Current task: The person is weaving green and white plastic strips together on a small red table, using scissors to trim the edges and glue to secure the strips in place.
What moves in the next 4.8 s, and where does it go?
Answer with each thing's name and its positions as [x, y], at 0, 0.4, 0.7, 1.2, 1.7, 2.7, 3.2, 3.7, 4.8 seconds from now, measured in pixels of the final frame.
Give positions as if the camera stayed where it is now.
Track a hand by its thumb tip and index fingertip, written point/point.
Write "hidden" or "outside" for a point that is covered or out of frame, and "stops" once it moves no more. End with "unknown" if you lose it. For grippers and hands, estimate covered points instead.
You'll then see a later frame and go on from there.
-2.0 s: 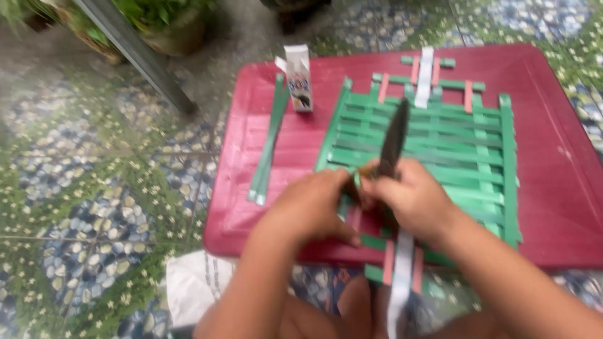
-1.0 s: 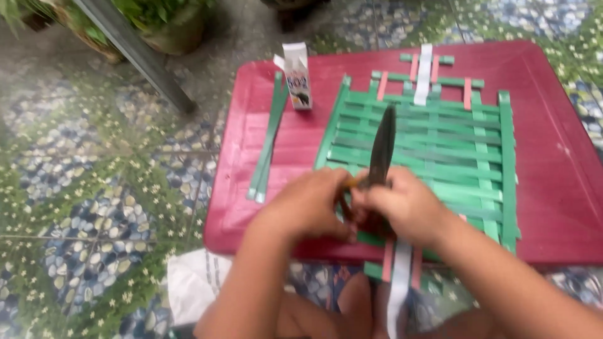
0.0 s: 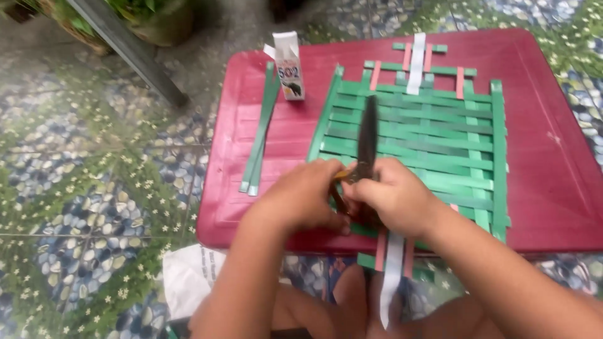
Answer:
gold-handled scissors: [364, 171] [356, 183] [362, 173] [363, 170] [360, 179] [369, 169] [370, 162] [373, 155] [372, 155]
right hand: [342, 199]/[340, 212] [337, 201]/[335, 214] [339, 194]/[335, 208] [335, 192]/[333, 207] [338, 191]/[335, 200] [345, 183]/[342, 195] [349, 183]/[347, 196] [350, 172]/[348, 188] [348, 177]/[344, 188]

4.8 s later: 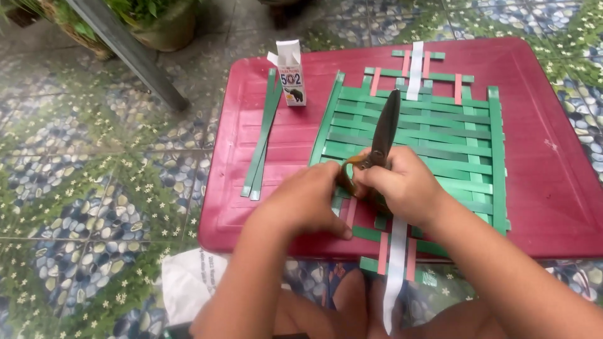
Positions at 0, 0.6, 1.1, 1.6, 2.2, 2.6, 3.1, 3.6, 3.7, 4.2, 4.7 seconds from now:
gold-handled scissors: [376, 158] [374, 169] [373, 171] [370, 190] [368, 182] [368, 177] [369, 182] [372, 168] [368, 181] [529, 164] [531, 201]
woven green plastic strip mat: [415, 151] [413, 154] [409, 156] stops
left hand: [346, 241]/[343, 189] [344, 240]/[342, 191] [345, 239]/[342, 186] [346, 241]/[344, 189] [349, 244]/[343, 190] [347, 241]/[343, 190] [347, 241]/[345, 190] [348, 241]/[343, 188] [348, 243]/[344, 189] [362, 231]/[357, 189] [460, 263]/[449, 213]
right hand: [351, 179]/[347, 190] [347, 191]/[340, 196] [350, 191]/[347, 207] [353, 205]/[352, 220] [347, 200]/[346, 217] [347, 193]/[346, 208] [344, 200]/[343, 214] [348, 190]/[342, 203] [348, 199]/[341, 210] [491, 179]/[483, 192] [494, 216]/[488, 229]

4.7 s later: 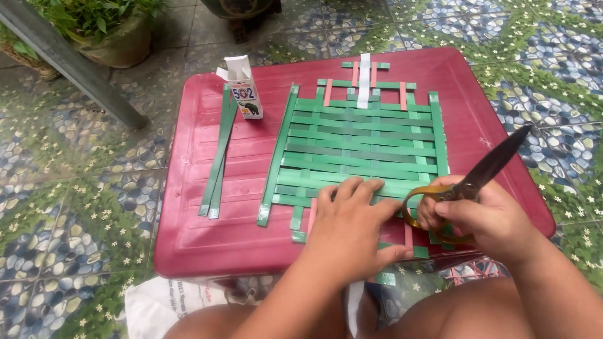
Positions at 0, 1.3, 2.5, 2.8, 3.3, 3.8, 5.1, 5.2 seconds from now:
gold-handled scissors: [463, 191] [451, 193] [443, 188] [410, 185] [402, 196] [393, 199] [463, 134] [462, 136]
woven green plastic strip mat: [358, 161] [358, 162] [353, 141] [352, 141] [353, 142] [353, 142] [354, 136] [355, 136]
left hand: [409, 256]/[398, 209] [411, 250]/[397, 204] [358, 219]/[361, 185] [359, 245]/[361, 195] [358, 246]/[363, 196] [360, 246]/[364, 196] [292, 172]/[293, 161] [292, 173]/[293, 163]
right hand: [434, 208]/[431, 221] [423, 209]/[420, 220] [413, 200]/[409, 212] [385, 205]/[380, 211] [380, 211]/[372, 218] [374, 213]/[365, 219] [450, 150]/[473, 166] [441, 152]/[470, 173]

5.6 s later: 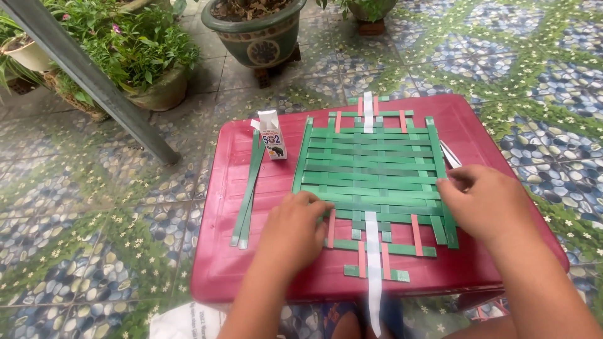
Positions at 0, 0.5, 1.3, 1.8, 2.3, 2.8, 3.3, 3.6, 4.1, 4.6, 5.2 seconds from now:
woven green plastic strip mat: [371, 176] [373, 173] [379, 177] [390, 206] [356, 230] [344, 238] [340, 240] [335, 238] [337, 232] stops
left hand: [321, 221]/[328, 206] [323, 218]/[326, 204] [395, 321]/[387, 276] outside [255, 321]/[263, 319] [213, 301]/[229, 298] [207, 337]/[247, 279] [236, 302]/[248, 282] [225, 285]/[247, 266] [230, 282]/[249, 268] [229, 281]/[250, 267]
right hand: [442, 183]/[449, 183] [426, 189]/[429, 182] [464, 185]/[463, 173] [469, 181]/[461, 174] [423, 197]/[422, 180] [418, 209]/[411, 215] [415, 211]/[412, 213] [397, 216]/[392, 203] [271, 295]/[263, 251] [264, 293]/[261, 248] [269, 290]/[261, 249]

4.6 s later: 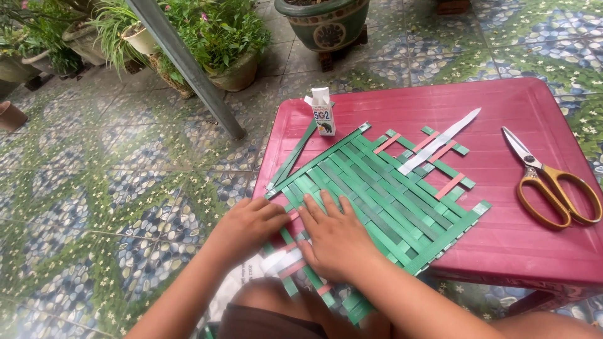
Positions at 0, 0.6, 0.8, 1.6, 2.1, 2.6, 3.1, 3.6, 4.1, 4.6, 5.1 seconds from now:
left hand: [271, 229]/[287, 220] [270, 229]/[288, 221] [274, 227]/[287, 221] [285, 228]/[292, 222] [258, 239]/[282, 231] [313, 303]/[319, 284] [330, 277]/[331, 282] [320, 278]/[329, 280] [325, 269]/[326, 280] [321, 270]/[325, 282] [338, 278]/[336, 287]
right hand: [296, 241]/[299, 206] [301, 240]/[299, 207] [302, 240]/[300, 207] [302, 240]/[300, 207] [305, 237]/[299, 206] [313, 235]/[304, 208] [343, 267]/[334, 220] [344, 266]/[333, 219] [356, 242]/[344, 227] [366, 283]/[365, 290] [359, 264]/[354, 279]

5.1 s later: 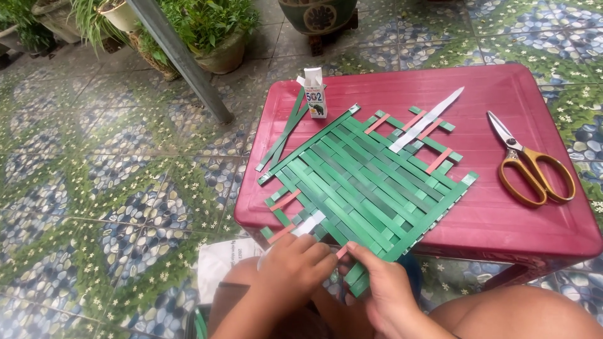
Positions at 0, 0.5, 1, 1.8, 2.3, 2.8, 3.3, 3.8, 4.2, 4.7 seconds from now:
woven green plastic strip mat: [358, 183] [360, 181] [359, 180] [361, 181] [369, 177] [401, 159] [397, 146] [393, 141] stops
left hand: [328, 253]/[326, 262] [322, 254]/[326, 263] [322, 257]/[328, 261] [286, 247]/[287, 234] [275, 224]/[276, 210] [287, 177]/[284, 168] [327, 172]/[321, 163] [356, 183]/[357, 183] [359, 185]/[354, 182] [346, 180]/[349, 177]
right hand: [348, 240]/[343, 255] [348, 243]/[344, 254] [350, 244]/[350, 258] [351, 243]/[347, 251] [374, 242]/[371, 243] [459, 207]/[457, 211] [473, 173]/[491, 191] [367, 216]/[370, 200] [359, 209]/[360, 199] [369, 218]/[373, 212]

